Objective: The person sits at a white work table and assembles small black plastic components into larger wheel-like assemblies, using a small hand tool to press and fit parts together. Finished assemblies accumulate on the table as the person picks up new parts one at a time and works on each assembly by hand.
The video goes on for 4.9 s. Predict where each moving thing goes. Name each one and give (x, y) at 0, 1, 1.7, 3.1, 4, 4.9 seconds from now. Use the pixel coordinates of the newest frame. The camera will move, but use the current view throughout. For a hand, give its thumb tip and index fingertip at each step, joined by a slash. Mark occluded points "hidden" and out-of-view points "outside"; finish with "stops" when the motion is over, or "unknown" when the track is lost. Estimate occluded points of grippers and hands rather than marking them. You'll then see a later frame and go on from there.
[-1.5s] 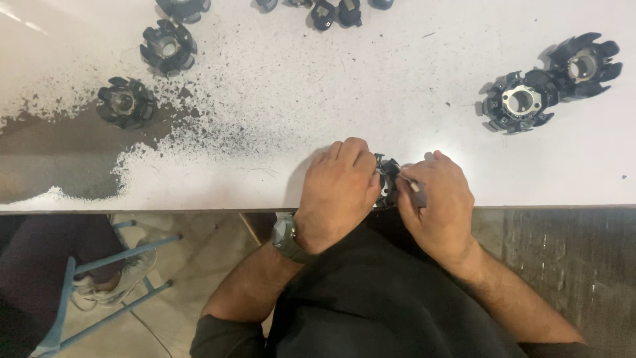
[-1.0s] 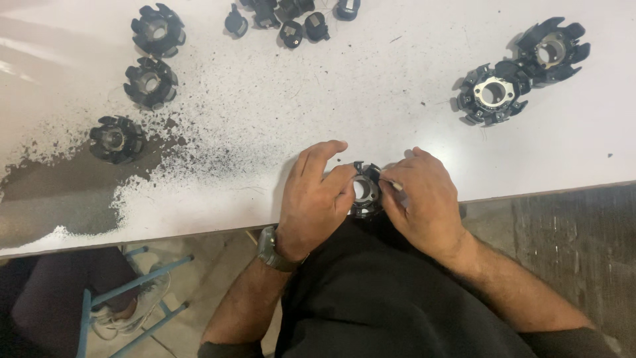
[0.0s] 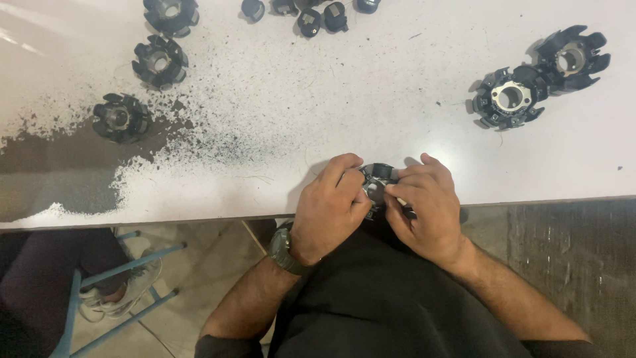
black wheel-like stator assembly: (375, 190) (389, 181) (502, 119) (507, 109) stops
black wheel-like stator assembly: (121, 117) (121, 117) (229, 152) (382, 187) (385, 185) (388, 181)
small cream-handled hand tool: (399, 200) (412, 182) (530, 112) (417, 185) (413, 199) (410, 194)
left hand: (360, 189)/(360, 179) (370, 196)/(369, 187) (261, 187)/(177, 115) (373, 174)/(364, 172) (383, 189)/(384, 178) (385, 184)/(381, 178)
right hand: (387, 195)/(390, 188) (406, 179)/(409, 172) (524, 124)/(533, 120) (409, 184)/(417, 175) (406, 198)/(412, 189) (406, 193)/(410, 188)

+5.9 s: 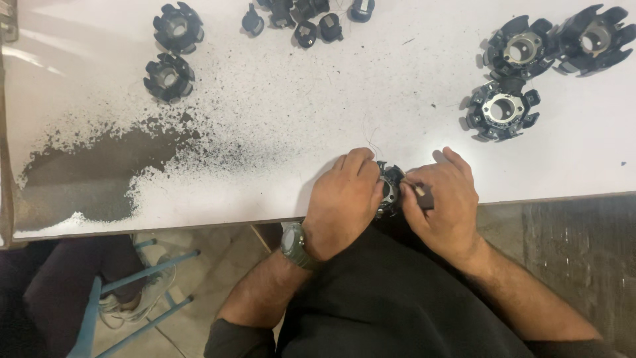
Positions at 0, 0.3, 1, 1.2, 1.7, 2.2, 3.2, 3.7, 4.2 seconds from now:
black wheel-like stator assembly: (381, 189) (383, 191) (389, 192) (387, 191) (389, 191) (388, 189) (486, 129) (493, 128) (491, 128)
black wheel-like stator assembly: (169, 78) (169, 78) (169, 78) (169, 78) (169, 78) (169, 78) (163, 92) (185, 163) (185, 163)
black wheel-like stator assembly: (178, 28) (178, 28) (178, 28) (178, 28) (178, 28) (178, 28) (178, 28) (303, 111) (361, 159)
small cream-handled hand tool: (415, 188) (415, 186) (413, 196) (410, 194) (411, 195) (408, 195) (513, 127) (519, 123) (474, 163)
left hand: (379, 186)/(374, 166) (377, 188)/(375, 168) (377, 181)/(377, 171) (376, 184)/(375, 174) (378, 186)/(376, 175) (377, 192)/(374, 182) (255, 77)/(179, 21) (334, 145)/(304, 78) (383, 197)/(389, 168)
right hand: (405, 186)/(411, 175) (405, 185)/(410, 176) (404, 196)/(410, 190) (403, 194)/(405, 186) (405, 193)/(407, 185) (401, 193)/(404, 186) (510, 139)/(521, 137) (514, 133)/(526, 131) (464, 163)/(477, 156)

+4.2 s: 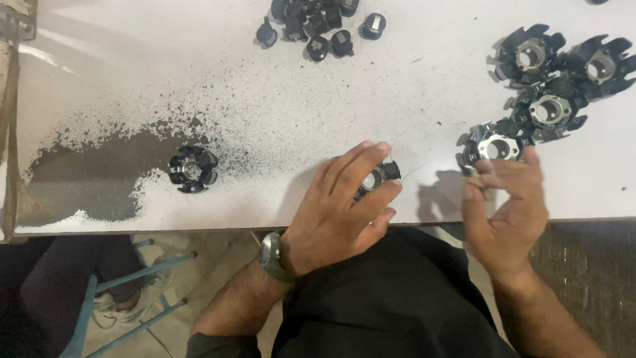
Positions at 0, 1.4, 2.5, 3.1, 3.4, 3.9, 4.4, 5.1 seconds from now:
black wheel-like stator assembly: (374, 180) (377, 188) (373, 193) (378, 193) stops
small cream-handled hand tool: (477, 183) (406, 200) (413, 192) (410, 194) (411, 194) (404, 200) (412, 206) (404, 201)
left hand: (387, 212)/(394, 184) (380, 190)/(378, 185) (375, 180)/(375, 169) (372, 191)/(369, 184) (381, 191)/(378, 181) (371, 190)/(367, 179) (376, 197)/(371, 177) (373, 191)/(371, 182)
right hand: (468, 182)/(481, 176) (400, 201)/(403, 190) (405, 189)/(408, 182) (402, 193)/(405, 185) (402, 192)/(405, 185) (396, 197)/(400, 190) (404, 201)/(408, 199) (399, 197)/(400, 191)

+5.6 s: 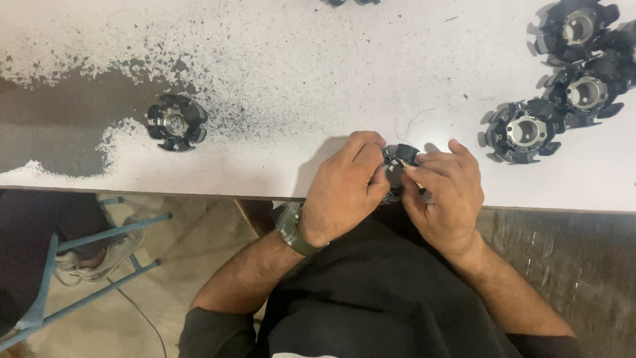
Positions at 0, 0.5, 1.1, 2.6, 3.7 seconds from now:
black wheel-like stator assembly: (176, 122) (165, 106) (348, 154) (365, 166) (369, 163)
black wheel-like stator assembly: (396, 172) (456, 108) stops
small cream-handled hand tool: (413, 177) (490, 130) (449, 144) (393, 179) (392, 177)
left hand: (380, 169)/(377, 159) (237, 95)/(146, 59) (377, 177)/(331, 114) (362, 168)/(362, 159) (366, 167)/(361, 165)
right hand: (407, 173)/(413, 171) (477, 135)/(483, 130) (443, 148)/(450, 142) (388, 176)/(391, 168) (389, 175)/(387, 169)

